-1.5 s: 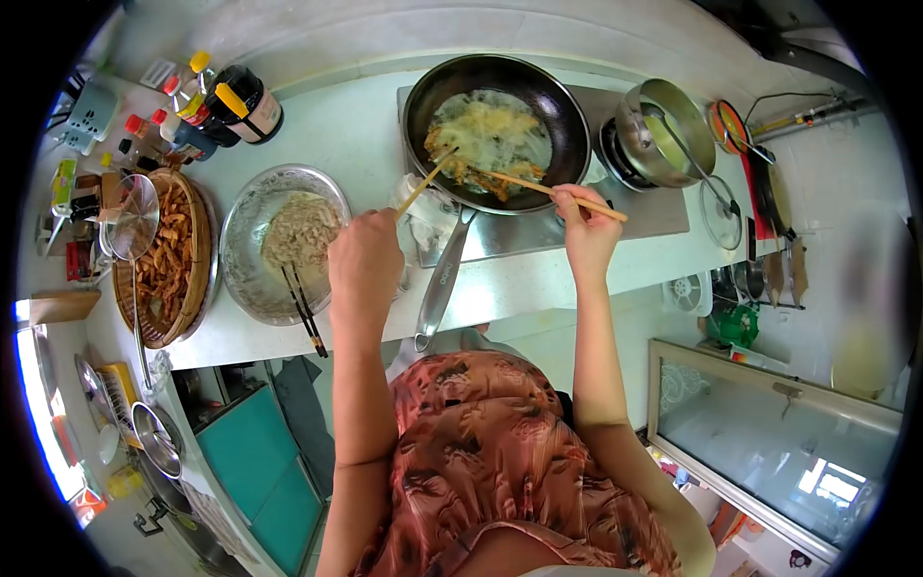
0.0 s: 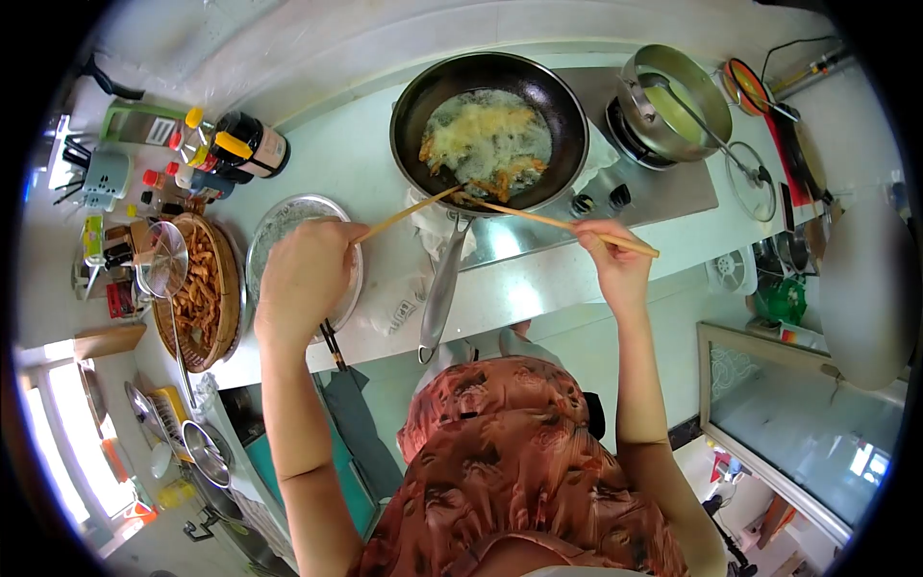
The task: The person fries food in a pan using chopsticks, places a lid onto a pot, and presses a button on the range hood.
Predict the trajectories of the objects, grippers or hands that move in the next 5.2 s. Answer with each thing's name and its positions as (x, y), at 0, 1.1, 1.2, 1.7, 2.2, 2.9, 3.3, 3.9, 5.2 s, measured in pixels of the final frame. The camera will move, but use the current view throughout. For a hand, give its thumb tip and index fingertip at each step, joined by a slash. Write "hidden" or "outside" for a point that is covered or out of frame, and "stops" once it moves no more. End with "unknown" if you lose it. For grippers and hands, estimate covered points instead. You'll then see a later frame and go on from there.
wooden chopstick: (399, 216) (409, 185) (411, 185) (408, 186) (375, 165) (375, 151) (397, 149) (397, 185) (549, 152)
wooden chopstick: (564, 225) (584, 219) (577, 217) (557, 201) (603, 158) (548, 149) (578, 164) (565, 178) (551, 148)
battered food pieces: (480, 147) (469, 136) (466, 136) (467, 139) (474, 138) (465, 147) (468, 149) (461, 154) (444, 159)
left hand: (342, 247)/(362, 230) (366, 195)/(373, 195) (366, 191)/(373, 191) (357, 186)/(368, 186) (319, 177)/(335, 165) (328, 182)/(345, 165) (358, 170)/(372, 162) (346, 218)/(363, 202) (457, 286)/(443, 252)
right hand: (580, 234)/(578, 228) (597, 225)/(597, 222) (593, 228)/(592, 222) (560, 210)/(560, 203) (617, 167)/(615, 160) (573, 150)/(565, 146) (599, 163)/(593, 161) (595, 184)/(590, 179) (558, 154)/(564, 150)

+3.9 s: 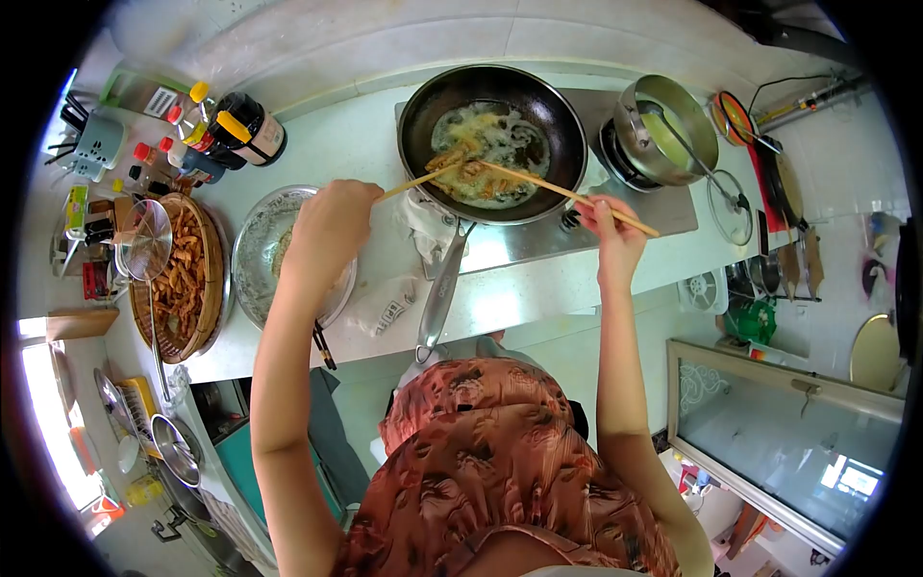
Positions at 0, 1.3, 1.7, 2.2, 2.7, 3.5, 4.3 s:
wooden chopstick: (411, 183) (563, 167) (577, 158) (546, 132) (529, 137) (537, 160) (545, 167)
wooden chopstick: (568, 193) (566, 164) (578, 152) (546, 121) (530, 126) (540, 147) (548, 154)
left hand: (357, 210)/(374, 198) (462, 287)/(449, 253) (456, 318)/(442, 293) (457, 316)/(450, 306) stops
right hand: (596, 201)/(591, 196) (572, 171)/(578, 167) (590, 145)/(592, 147) (571, 111)/(569, 121) (569, 113)/(564, 124) (576, 143)/(566, 147) (568, 156)/(561, 152)

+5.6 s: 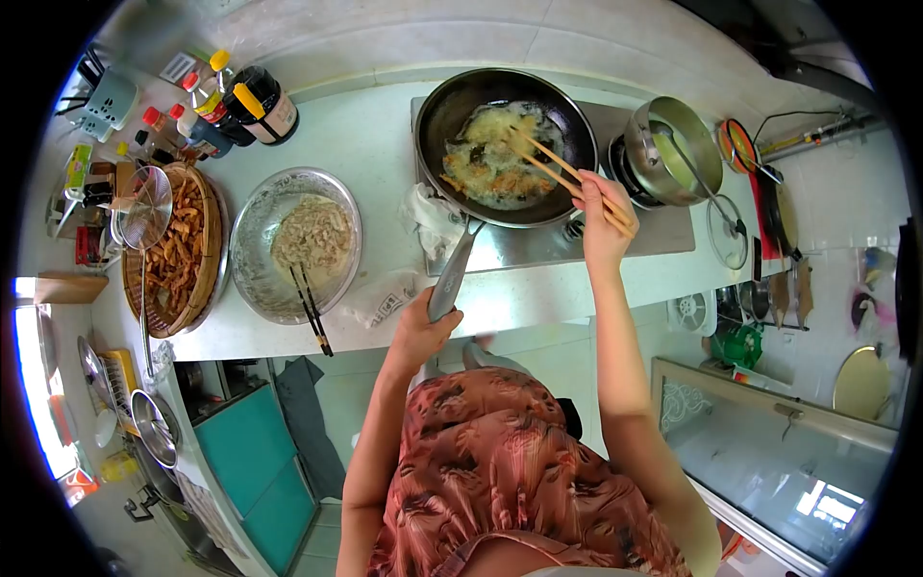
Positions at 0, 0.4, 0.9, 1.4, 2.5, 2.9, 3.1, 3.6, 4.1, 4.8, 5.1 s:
wooden chopstick: (574, 190) (531, 153) (525, 165) (555, 175) (562, 206) (538, 169) (543, 169) (536, 173) (552, 170) (538, 172) (562, 182)
wooden chopstick: (577, 176) (535, 145) (532, 155) (559, 168) (570, 192) (543, 161) (547, 164) (543, 159) (557, 165) (543, 165) (565, 181)
left hand: (460, 314)/(452, 305) (459, 314)/(451, 307) (460, 313)/(452, 307) (460, 313)/(452, 307) (460, 313)/(452, 306) (460, 316)/(452, 305) (460, 314)/(452, 307) (460, 315)/(452, 305) (460, 315)/(452, 308) (455, 315)/(448, 303) (453, 309)/(444, 288)
right hand: (585, 180)/(580, 171) (557, 144)/(547, 140) (546, 151)/(537, 146) (608, 182)/(597, 178) (577, 195)/(573, 190) (566, 166)/(558, 161) (576, 170)/(567, 163) (553, 164)/(548, 155) (598, 172)/(589, 167) (578, 169)/(571, 163) (615, 198)/(607, 192)

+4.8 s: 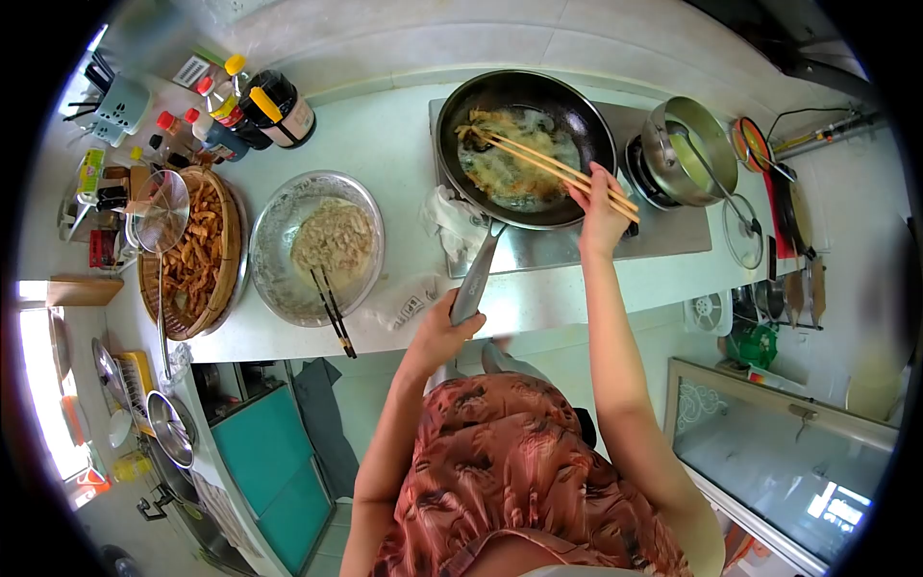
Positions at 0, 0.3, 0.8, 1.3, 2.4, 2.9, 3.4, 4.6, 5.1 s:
wooden chopstick: (560, 175) (582, 184) (596, 211) (594, 237) (596, 202) (567, 215) (598, 200) (586, 207) (594, 222)
wooden chopstick: (564, 167) (585, 183) (599, 208) (596, 221) (601, 195) (574, 204) (602, 191) (592, 199) (600, 212)
left hand: (480, 317)/(472, 305) (477, 311)/(467, 290) (480, 315)/(468, 292) (482, 318)/(472, 300) (480, 316)/(473, 298) (482, 316)/(474, 300) (464, 314)/(456, 291) (466, 314)/(459, 294) (468, 314)/(464, 301)
right hand: (599, 171)/(591, 166) (635, 200)/(627, 194) (646, 225)/(638, 216) (626, 238)/(621, 226) (633, 210)/(629, 202) (586, 203)/(582, 194) (624, 196)/(619, 188) (633, 206)/(626, 198) (610, 211)/(605, 201)

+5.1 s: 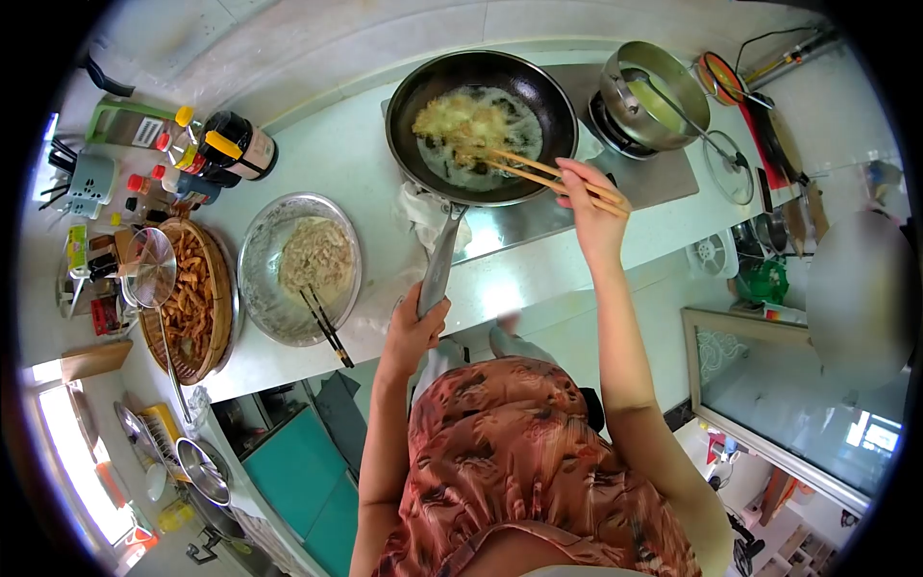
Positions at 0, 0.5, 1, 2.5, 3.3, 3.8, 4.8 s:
wooden chopstick: (555, 186) (533, 184) (541, 184) (570, 208) (590, 174) (598, 180) (531, 164)
wooden chopstick: (560, 175) (539, 174) (542, 174) (571, 190) (592, 170) (599, 169) (531, 152)
right hand: (569, 171)/(563, 162) (554, 167)/(545, 160) (592, 177)/(585, 169) (607, 194)/(598, 185) (639, 179)/(634, 172) (627, 171)/(622, 163) (546, 152)/(542, 143)

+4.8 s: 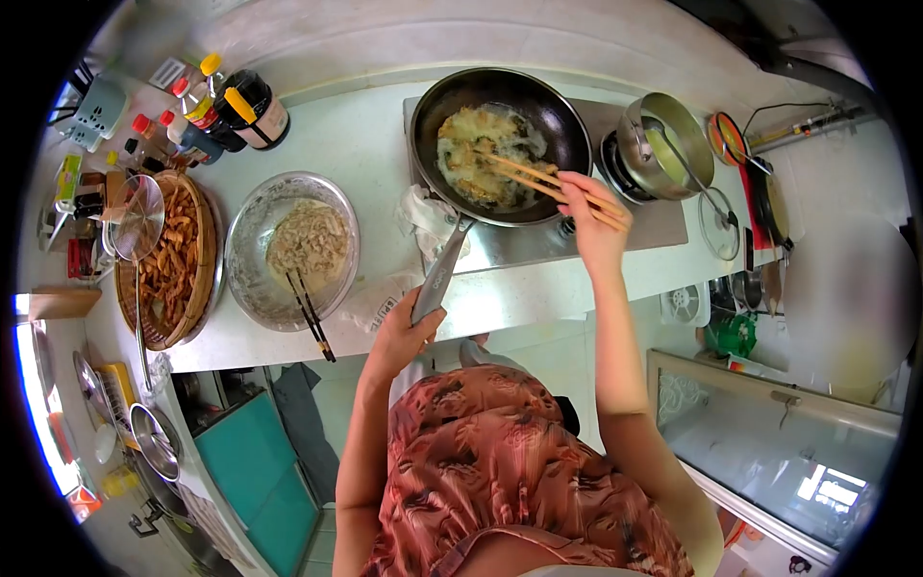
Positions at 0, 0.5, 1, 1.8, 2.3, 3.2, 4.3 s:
wooden chopstick: (554, 193) (558, 210) (564, 196) (589, 220) (559, 175) (575, 176) (553, 183)
wooden chopstick: (557, 182) (563, 197) (568, 189) (592, 214) (564, 162) (579, 166) (558, 175)
right hand: (571, 185)/(568, 176) (585, 198)/(578, 185) (602, 197)/(596, 187) (632, 227)/(629, 217) (577, 163)/(573, 151) (598, 166)/(592, 159) (572, 174)/(565, 162)

